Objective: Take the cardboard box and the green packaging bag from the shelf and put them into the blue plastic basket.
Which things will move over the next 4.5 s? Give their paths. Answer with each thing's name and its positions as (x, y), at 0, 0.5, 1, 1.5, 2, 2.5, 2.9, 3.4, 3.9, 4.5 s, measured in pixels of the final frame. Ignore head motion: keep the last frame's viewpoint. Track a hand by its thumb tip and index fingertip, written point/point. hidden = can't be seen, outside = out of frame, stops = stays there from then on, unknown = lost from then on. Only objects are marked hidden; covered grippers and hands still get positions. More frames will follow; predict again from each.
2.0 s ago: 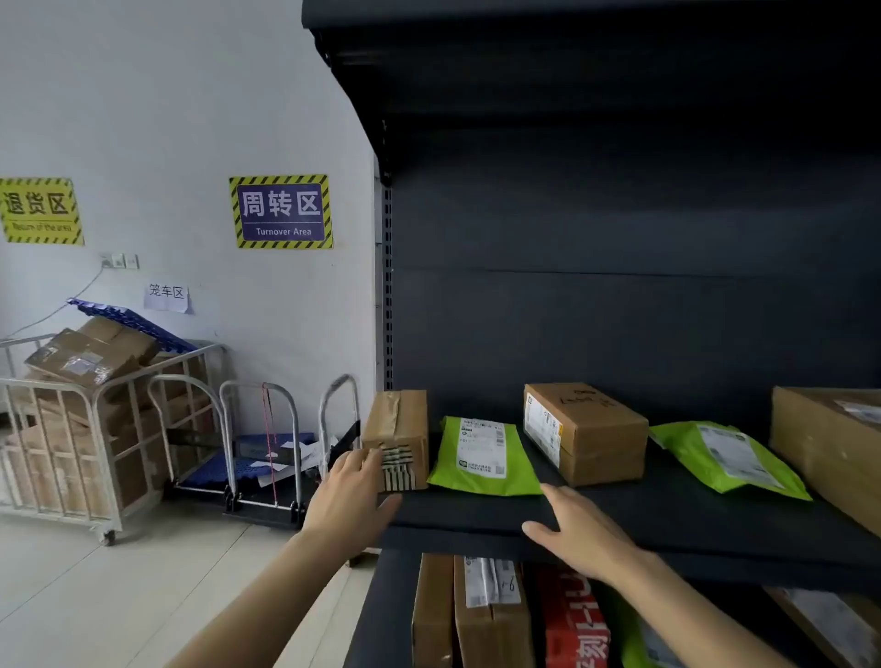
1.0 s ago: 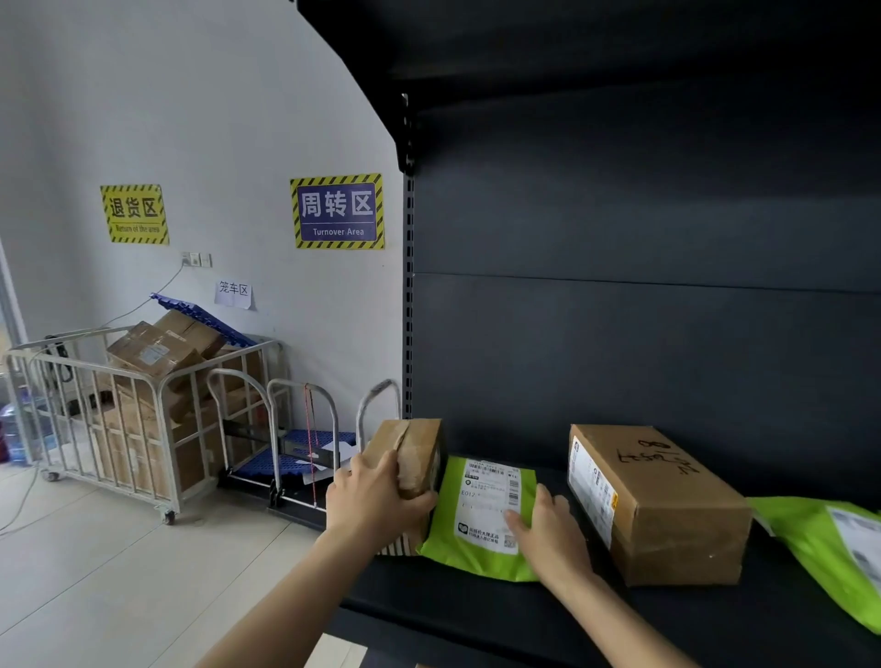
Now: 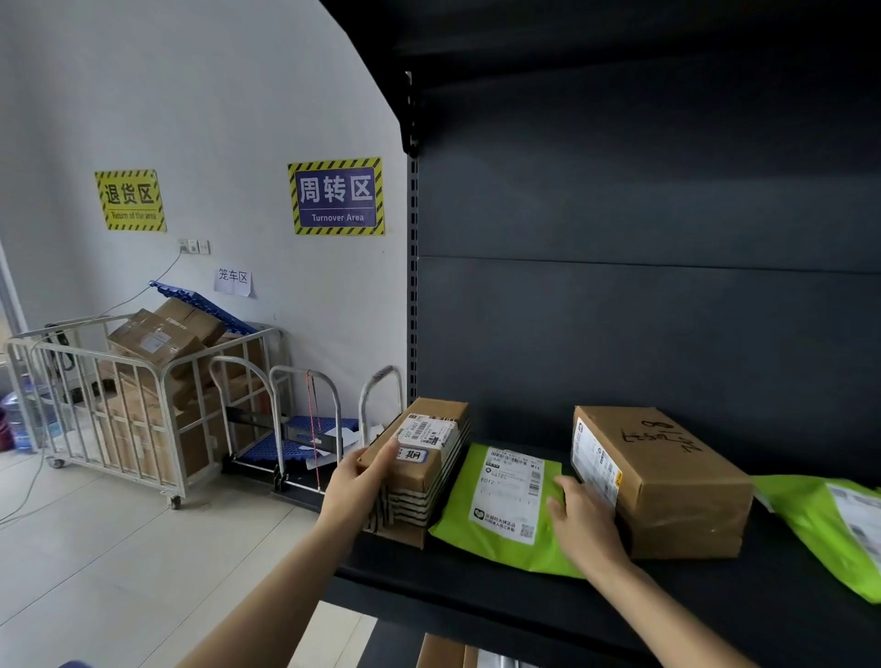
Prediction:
narrow cardboard box with blue-bordered sticker and striped tape: (420, 466) (417, 465) (415, 458) (410, 449) (483, 422) (533, 452) (565, 463) (556, 464) (628, 406) (878, 528)
green mailer bag with white label: (507, 505) (536, 510) stops
medium cardboard box with black handwriting: (661, 479) (661, 479) (661, 479) (661, 479) (648, 479) (678, 486) (697, 493) (686, 517) (708, 507) (708, 507)
left hand: (403, 441)/(391, 452) (373, 439)/(385, 459) (379, 470)/(389, 471) (387, 487)/(374, 447) (463, 450)/(453, 419) (522, 469)/(504, 445) (556, 477)/(533, 450) (542, 483)/(526, 458) (637, 457)/(614, 413) outside
right hand: (549, 491)/(557, 468) (497, 473)/(520, 441) (443, 490)/(432, 454) (536, 508)/(544, 466) (623, 475)/(682, 443) (726, 476)/(718, 493) (751, 509)/(742, 514) (750, 496)/(737, 516) outside outside

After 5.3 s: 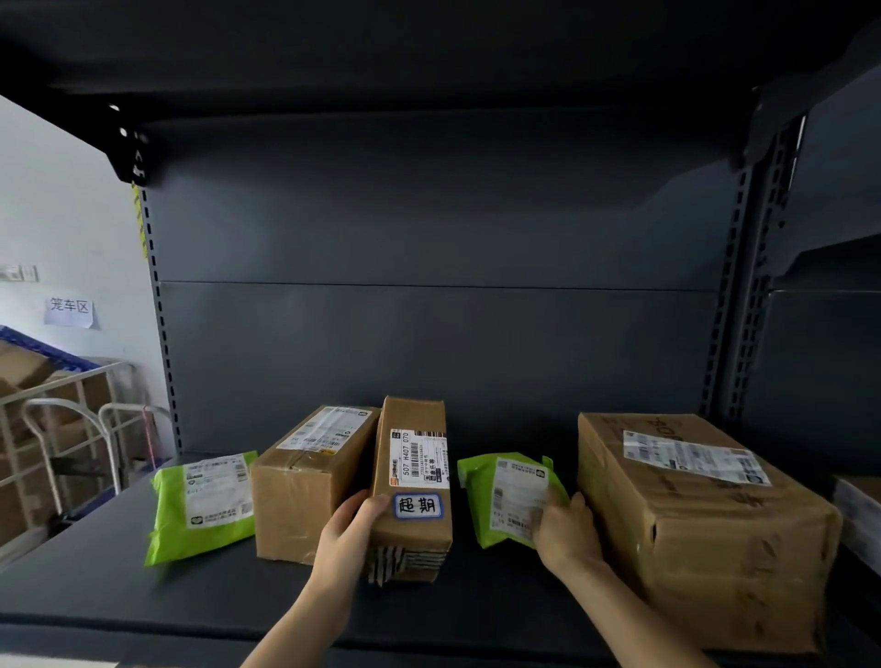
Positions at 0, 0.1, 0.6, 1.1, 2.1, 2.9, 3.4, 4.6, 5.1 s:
narrow cardboard box with blue-bordered sticker and striped tape: (412, 486) (411, 486) (409, 487) (412, 501) (577, 491) (524, 474) (650, 431) (879, 555) (845, 544)
green mailer bag with white label: (512, 499) (510, 497) (495, 512) (512, 543) (526, 574) stops
small flat cardboard box with red-bordered sticker: (859, 521) (859, 521) (859, 521) (859, 521) (859, 521) (859, 521) (859, 521) (859, 521) (880, 548)
left hand: (393, 497)/(392, 493) (385, 496)/(393, 494) (383, 498)/(387, 493) (386, 514)/(390, 505) (557, 497)/(537, 488) (508, 482)/(495, 470) (620, 464)/(581, 424) outside/(803, 552) (879, 561)/(765, 541)
right hand: (538, 507)/(551, 489) (536, 504)/(551, 487) (540, 530)/(527, 497) (581, 565)/(559, 516) (785, 511)/(767, 490) (722, 506)/(714, 474) outside outside outside

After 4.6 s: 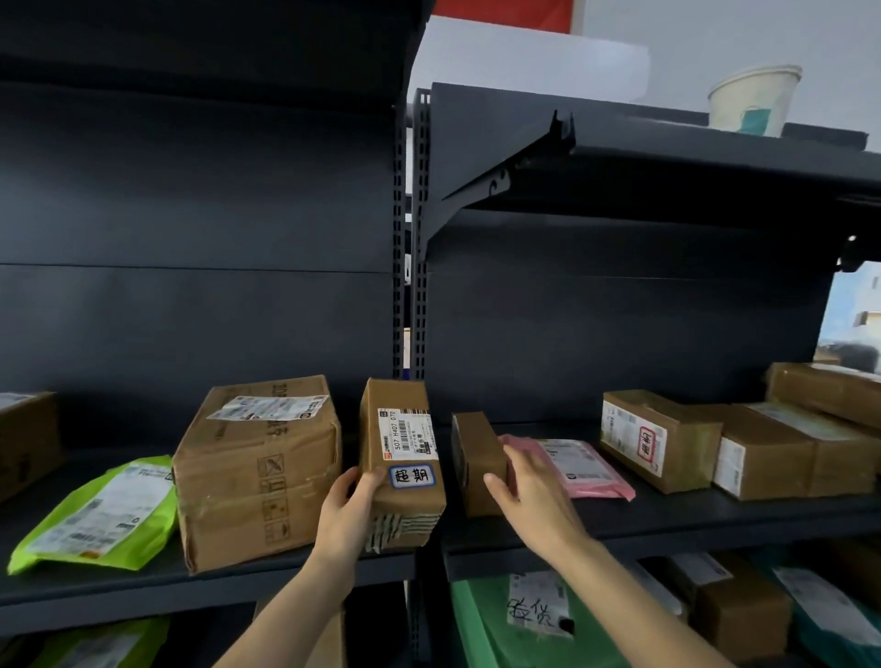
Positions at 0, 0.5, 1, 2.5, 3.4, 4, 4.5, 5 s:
narrow cardboard box with blue-bordered sticker and striped tape: (402, 461) (388, 458) (424, 457) (434, 496) outside hidden hidden hidden
small flat cardboard box with red-bordered sticker: (479, 460) (474, 463) (503, 446) (528, 483) outside hidden hidden hidden
left hand: (385, 467)/(371, 470) (371, 463)/(359, 467) (406, 476)/(399, 462) (410, 539)/(422, 518) unknown
right hand: (485, 469)/(500, 433) (471, 448)/(482, 430) (537, 460)/(537, 442) (561, 518)/(570, 474) outside unknown

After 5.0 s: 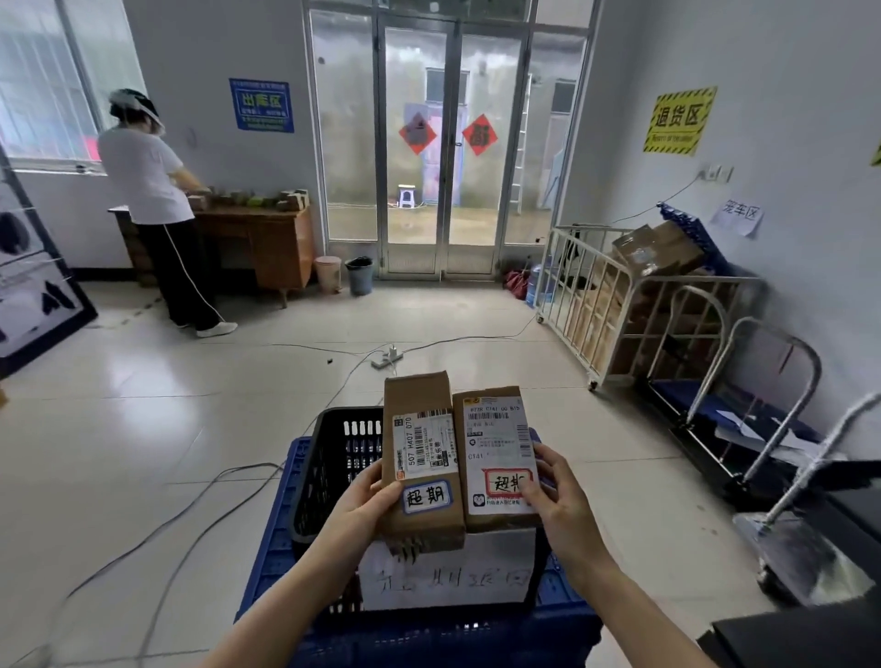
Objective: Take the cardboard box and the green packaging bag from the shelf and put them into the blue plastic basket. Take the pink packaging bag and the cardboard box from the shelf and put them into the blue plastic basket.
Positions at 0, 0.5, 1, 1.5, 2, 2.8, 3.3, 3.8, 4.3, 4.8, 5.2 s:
narrow cardboard box with blue-bordered sticker and striped tape: (421, 461) (424, 432) (442, 477) (451, 497) (455, 495) (452, 473) (452, 473) (452, 473) hidden hidden hidden
small flat cardboard box with red-bordered sticker: (497, 457) (470, 428) (479, 473) (484, 499) (485, 491) (487, 489) (487, 489) (487, 489) (487, 489) hidden hidden
left hand: (402, 484)/(403, 459) (412, 454)/(406, 429) (434, 487)/(421, 477) (448, 507)/(432, 498) (451, 502)/(435, 492) (450, 476)/(443, 458) (470, 461)/(474, 439) (570, 511)/(586, 477) outside unknown
right hand: (521, 478)/(523, 442) (484, 440)/(489, 423) (485, 485)/(490, 469) (482, 511)/(493, 499) (479, 498)/(493, 482) (479, 480)/(496, 460) (511, 474)/(536, 452) (620, 551)/(670, 531) outside unknown

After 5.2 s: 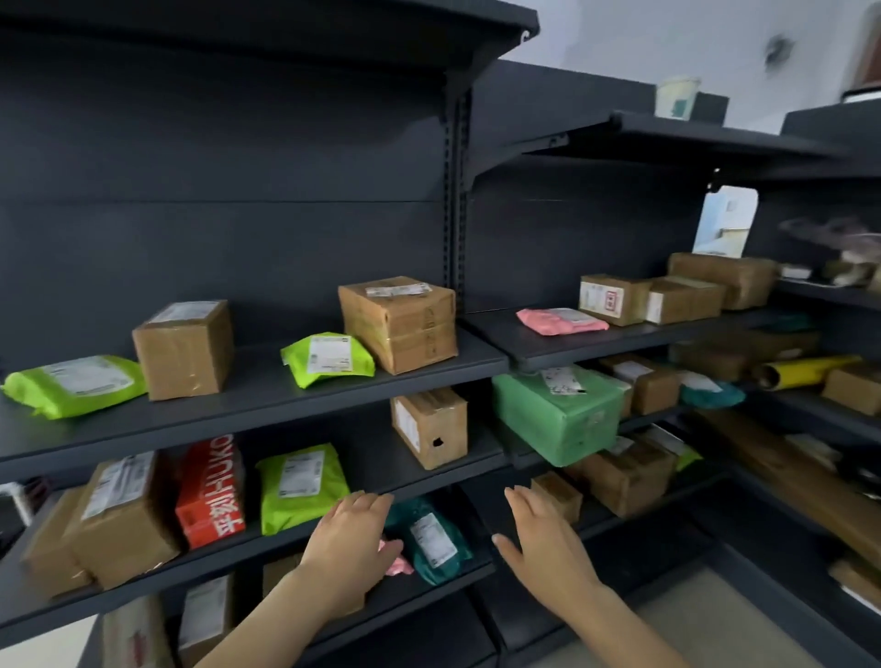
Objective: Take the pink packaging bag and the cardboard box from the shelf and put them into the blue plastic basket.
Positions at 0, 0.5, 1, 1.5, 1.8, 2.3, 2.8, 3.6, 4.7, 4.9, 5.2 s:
thicker cardboard box with red-bordered sticker: (614, 299) (614, 299) (614, 299) (614, 299) (614, 299) (614, 299) (610, 300) (586, 292) (613, 278) (607, 290) (609, 294)
left hand: (403, 529)/(396, 480) (509, 438)/(501, 407) (562, 395)/(554, 372) (626, 355)/(608, 335) (622, 341)/(602, 324) (576, 309)/(555, 300) (561, 312)/(552, 325) (541, 311)/(534, 303) (630, 276)/(607, 272) (623, 286)/(595, 278) (631, 284)/(593, 285)
right hand: (491, 525)/(503, 474) (570, 449)/(575, 413) (616, 399)/(620, 371) (686, 362)/(680, 338) (681, 344)/(674, 323) (638, 295)/(634, 276) (613, 289)/(617, 277) (607, 290)/(608, 278) (647, 277)/(638, 271) (661, 276)/(657, 267) (655, 290)/(653, 282)

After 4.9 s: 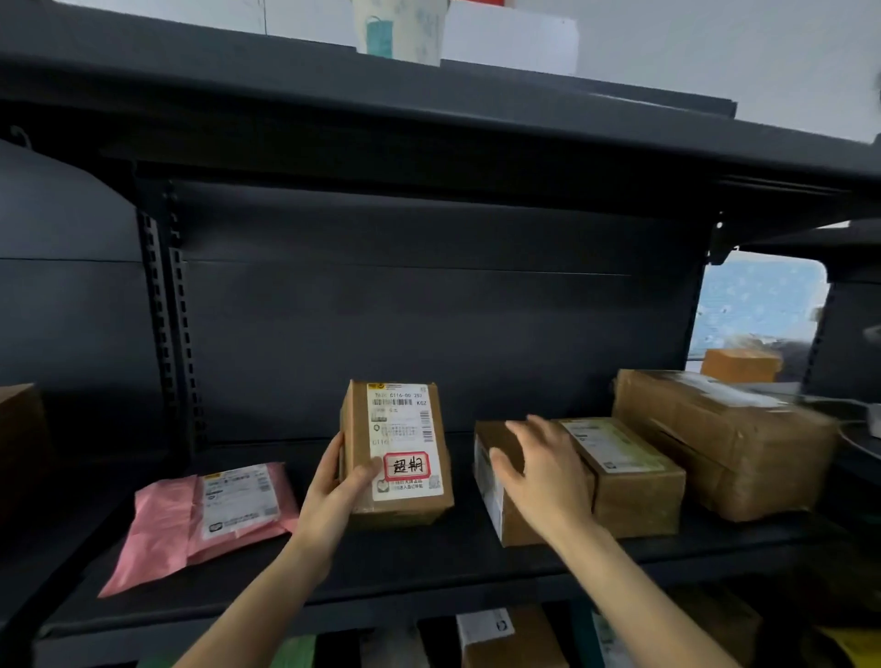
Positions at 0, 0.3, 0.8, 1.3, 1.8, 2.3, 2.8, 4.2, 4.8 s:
thicker cardboard box with red-bordered sticker: (396, 452) (398, 463) (371, 456) (343, 465) (245, 479) (342, 411) (520, 404) (480, 459) (582, 414)
plain brown cardboard box with white label: (516, 479) (515, 479) (470, 464) (442, 463) (373, 478) (417, 484) stops
cardboard box with yellowish tape over its label: (626, 474) (626, 474) (626, 474) (626, 474) (626, 474) (626, 474) (626, 474) (590, 480) (620, 515)
left hand: (381, 465)/(354, 429) (390, 465)/(357, 441) (350, 462)/(340, 442) (325, 473)/(309, 443) (216, 490)/(203, 462) (316, 422)/(310, 387) (511, 406)/(479, 372) (472, 452)/(439, 437) (582, 411)/(546, 385)
right hand: (491, 445)/(507, 415) (484, 473)/(515, 442) (504, 462)/(516, 447) (464, 465)/(477, 448) (344, 481)/(378, 444) (466, 469)/(478, 430) (623, 470)/(641, 438) (565, 485)/(600, 448) (752, 442)/(780, 408)

